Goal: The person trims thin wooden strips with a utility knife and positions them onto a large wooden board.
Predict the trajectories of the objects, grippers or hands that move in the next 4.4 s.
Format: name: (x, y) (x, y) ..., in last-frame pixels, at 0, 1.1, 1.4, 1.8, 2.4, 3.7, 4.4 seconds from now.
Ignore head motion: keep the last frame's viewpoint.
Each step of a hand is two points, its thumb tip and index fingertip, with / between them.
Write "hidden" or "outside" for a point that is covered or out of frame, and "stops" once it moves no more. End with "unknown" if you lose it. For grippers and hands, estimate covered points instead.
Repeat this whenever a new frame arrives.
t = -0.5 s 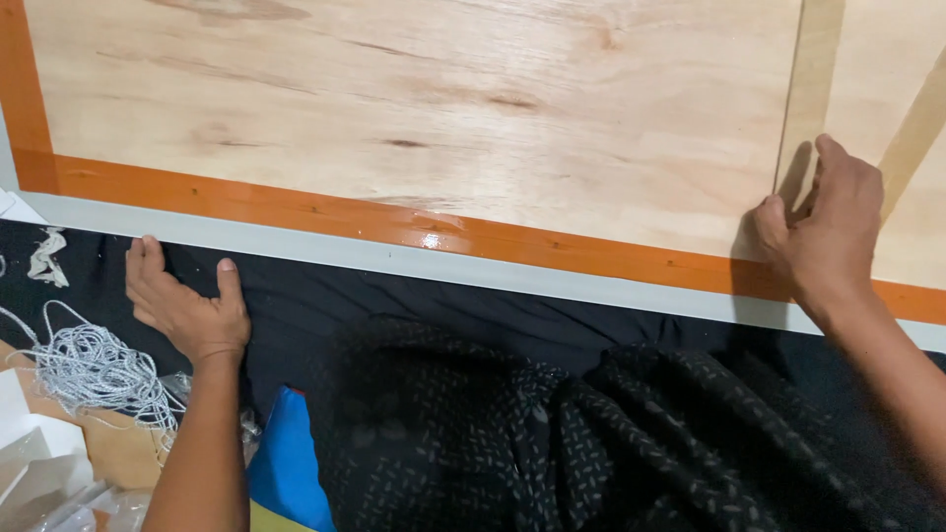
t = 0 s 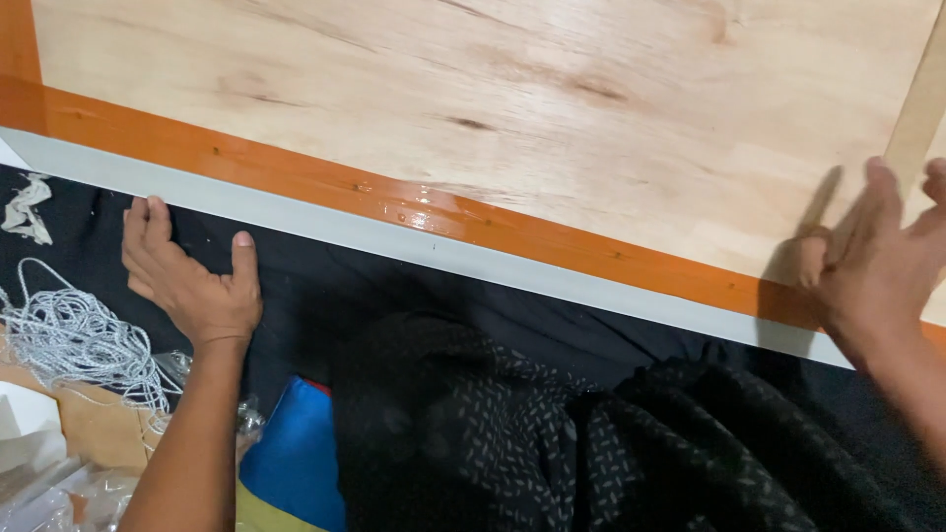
thin wooden strip: (925, 89) (925, 89) (925, 89) (925, 89) outside (595, 2) (604, 8)
left hand: (239, 233)/(154, 200) (241, 230)/(159, 196) (242, 231)/(159, 196) (242, 230)/(159, 195) (248, 236)/(165, 200) (250, 241)/(170, 204) (495, 265)/(520, 193)
right hand: (817, 239)/(876, 168) (533, 314)/(518, 240) (561, 309)/(543, 245) (550, 305)/(537, 240) (878, 131)/(928, 109) outside outside

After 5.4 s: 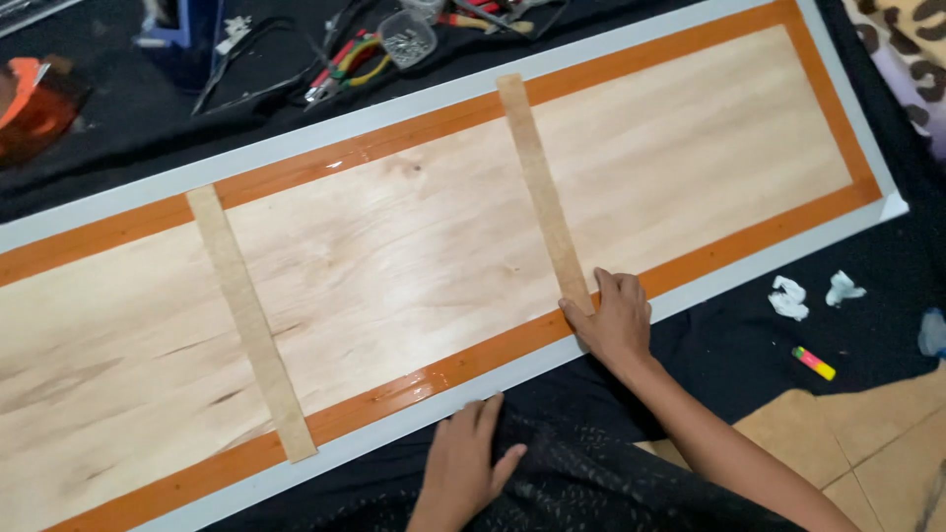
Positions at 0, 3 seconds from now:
thin wooden strip: (545, 195) (588, 193)
left hand: (518, 444)/(495, 395) (442, 477)/(441, 435)
right hand: (565, 300)/(595, 269) outside

